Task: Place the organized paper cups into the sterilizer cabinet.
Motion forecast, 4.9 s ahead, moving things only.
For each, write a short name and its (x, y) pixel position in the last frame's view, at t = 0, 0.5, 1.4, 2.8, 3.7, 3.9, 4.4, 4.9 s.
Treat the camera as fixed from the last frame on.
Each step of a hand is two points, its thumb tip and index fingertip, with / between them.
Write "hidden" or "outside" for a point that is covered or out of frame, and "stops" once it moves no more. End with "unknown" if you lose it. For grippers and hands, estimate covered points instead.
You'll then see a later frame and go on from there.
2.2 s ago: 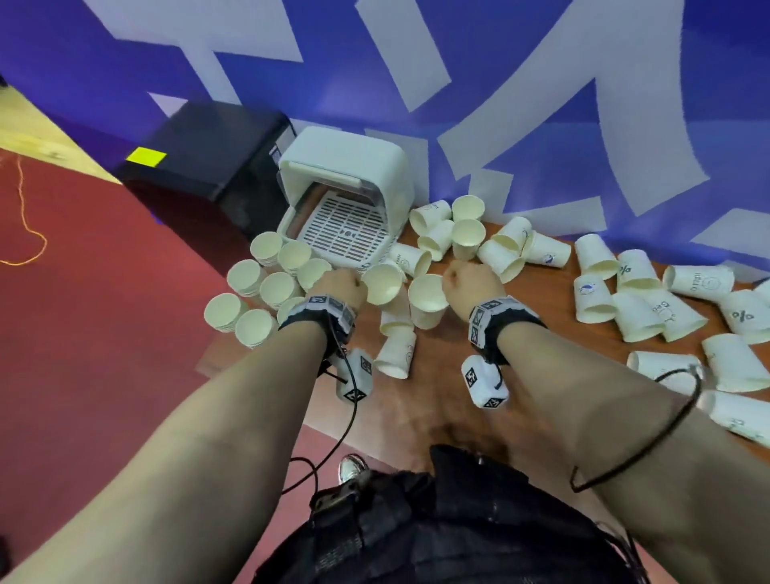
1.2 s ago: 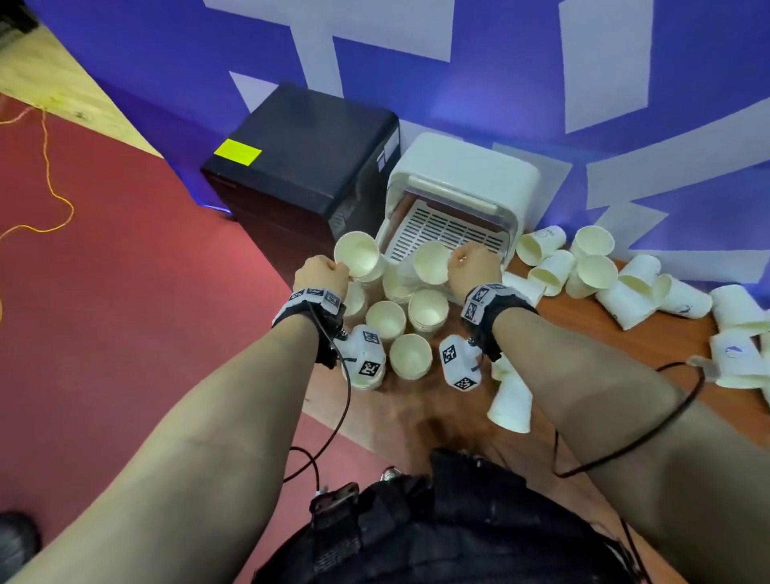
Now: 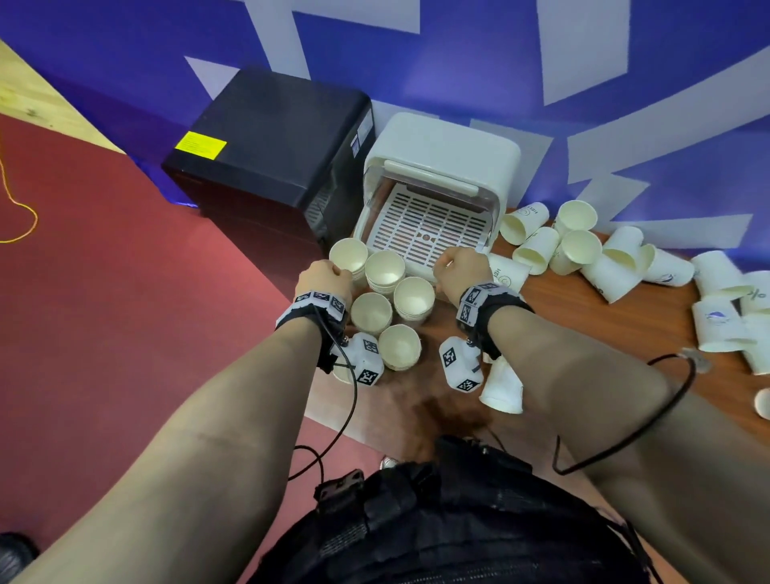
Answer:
white paper cup with blue logo: (719, 325) (719, 325) (719, 325) (723, 347) (540, 328) (477, 320) (315, 287) (304, 284)
white paper cup: outside outside outside outside (606, 349) (535, 341) (384, 303) (373, 302)
left hand: (342, 277)/(343, 286) (477, 317)/(471, 332) (709, 353)/(693, 361) (697, 350)/(689, 359) (506, 325)/(503, 344) (446, 316)/(440, 335) (294, 294)/(298, 304) (286, 291)/(289, 302)
right hand: (443, 262)/(435, 271) (604, 354)/(591, 361) outside outside (634, 354)/(636, 337) (562, 344)/(560, 333) (414, 294)/(411, 284) (403, 291)/(399, 284)

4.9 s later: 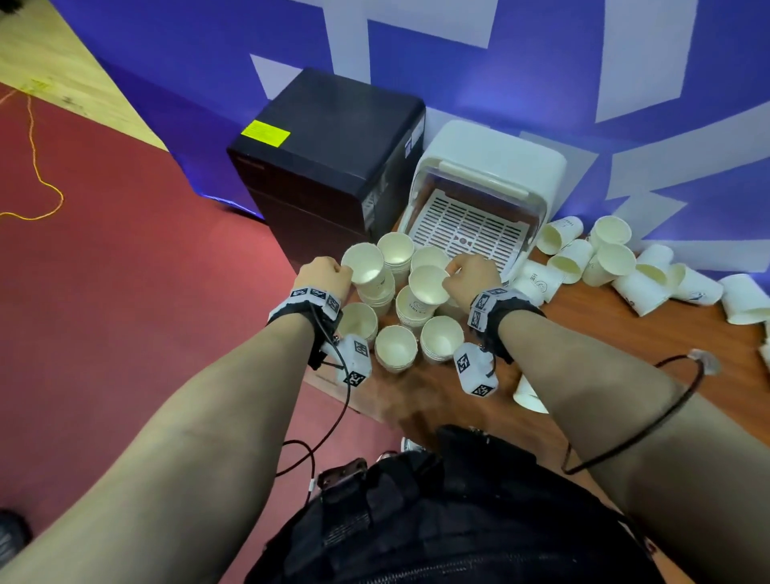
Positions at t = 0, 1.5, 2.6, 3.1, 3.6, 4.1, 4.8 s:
white paper cup with blue logo: (365, 266) (375, 282) stops
white paper cup: (426, 289) (415, 301) stops
white paper cup with black print: outside outside outside outside outside outside (648, 378)
white paper cup: outside outside outside outside outside outside (696, 384)
left hand: (344, 272)/(345, 283) (480, 317)/(469, 330) outside outside outside outside (634, 378)/(617, 382)
right hand: (453, 282)/(449, 276) (599, 376)/(586, 381) outside outside outside outside (737, 384)/(737, 392)

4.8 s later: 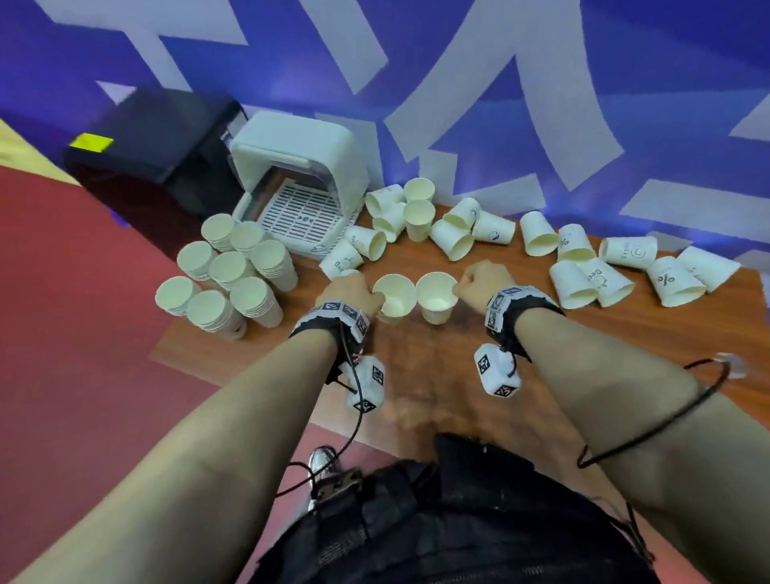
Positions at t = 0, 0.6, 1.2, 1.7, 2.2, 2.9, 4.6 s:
white paper cup with black print: (393, 296) (216, 261) (152, 276) (159, 278) (170, 294) stops
white paper cup: (437, 296) (256, 263) (204, 275) (206, 280) (201, 288) hidden (201, 306)
left hand: (378, 297)/(365, 303) (175, 259)/(171, 271) (112, 273)/(114, 290) (120, 280)/(117, 296) (124, 295)/(128, 311) (210, 288)/(198, 297) (415, 224)/(409, 243)
right hand: (458, 288)/(466, 297) (265, 257)/(272, 260) (212, 265)/(217, 273) (213, 269)/(214, 275) (208, 277)/(210, 283) (269, 292)/(275, 303) (475, 237)/(477, 245)

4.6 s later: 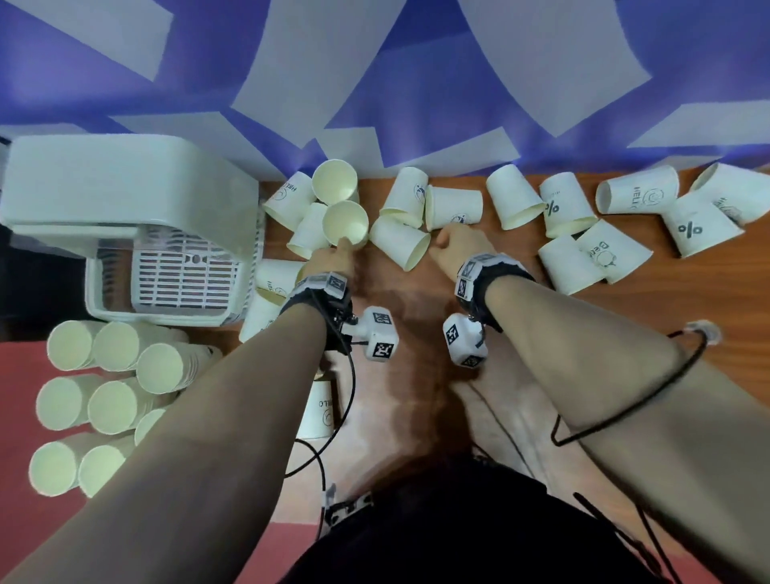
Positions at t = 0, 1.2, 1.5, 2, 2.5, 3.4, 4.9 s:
white paper cup with drawing: (345, 225) (345, 260) (315, 337) (146, 432) (114, 437) (157, 437) (157, 437)
white paper cup with percent sign: (399, 242) (414, 263) (384, 313) (248, 356) (194, 381) (159, 369) (159, 369)
left hand: (345, 241)/(346, 265) (338, 273)/(341, 284) (298, 346)/(307, 372) (112, 465)/(125, 459) (79, 451)/(84, 483) (93, 416)/(76, 449) (452, 333)/(445, 336)
right hand: (433, 242)/(439, 248) (440, 249)/(444, 253) (412, 302)/(419, 314) (262, 338)/(277, 337) (207, 367)/(216, 378) (166, 340)/(174, 358) (619, 309)/(609, 315)

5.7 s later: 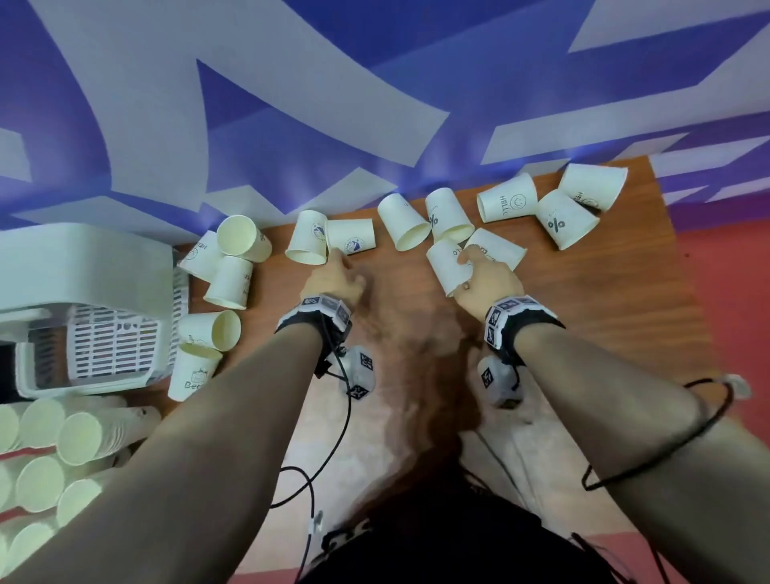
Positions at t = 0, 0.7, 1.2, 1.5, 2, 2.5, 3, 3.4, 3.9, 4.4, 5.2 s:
white paper cup with HELLO print: (403, 222) (405, 222) (389, 275) (379, 301) (262, 388) (74, 426) outside outside outside stops
white paper cup with HELLO print: (449, 266) (449, 267) (446, 268) (433, 310) (328, 378) (116, 426) outside (24, 415) (37, 423) stops
left hand: (358, 276)/(349, 269) (391, 237)/(383, 249) (373, 298)/(384, 306) (360, 321)/(363, 335) (230, 409)/(242, 430) (18, 455)/(24, 480) outside outside outside (7, 453)/(5, 478) (239, 385)/(236, 397)
right hand: (465, 285)/(463, 260) (456, 295)/(455, 267) (461, 288)/(452, 268) (453, 295)/(460, 297) (337, 360)/(343, 363) (104, 414)/(122, 423) outside (6, 404)/(36, 407) (6, 405)/(45, 406) (91, 437)/(104, 450) (316, 358)/(332, 367)

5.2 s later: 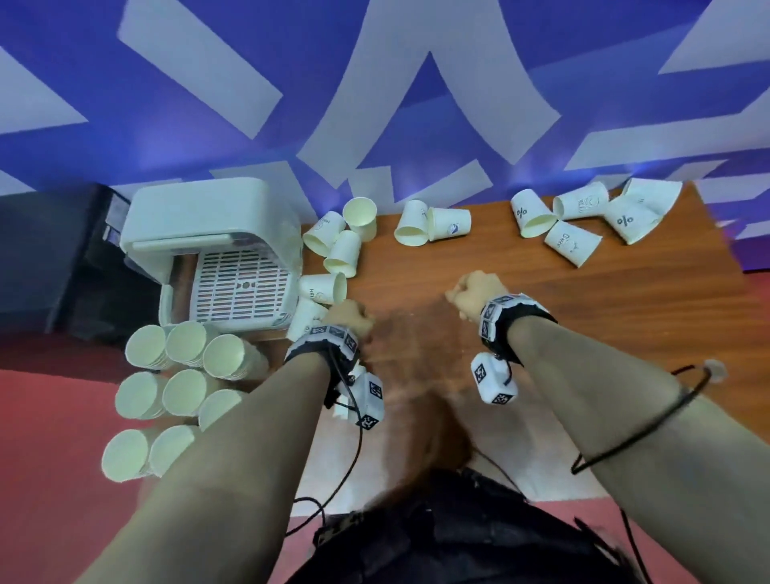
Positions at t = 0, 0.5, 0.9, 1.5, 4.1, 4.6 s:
white paper cup with blue logo: (413, 223) (413, 223) (413, 223) (407, 227) (402, 271) hidden
white paper cup with blue logo: (449, 223) (449, 223) (442, 220) (442, 223) (433, 285) hidden
left hand: (372, 316)/(365, 329) (392, 283)/(385, 290) (414, 242)/(395, 247) (404, 243)/(402, 259) (422, 304)/(404, 307) unknown
right hand: (444, 293)/(453, 305) (452, 246)/(464, 240) (429, 223)/(446, 212) (430, 229)/(451, 214) (433, 315)/(439, 271) unknown

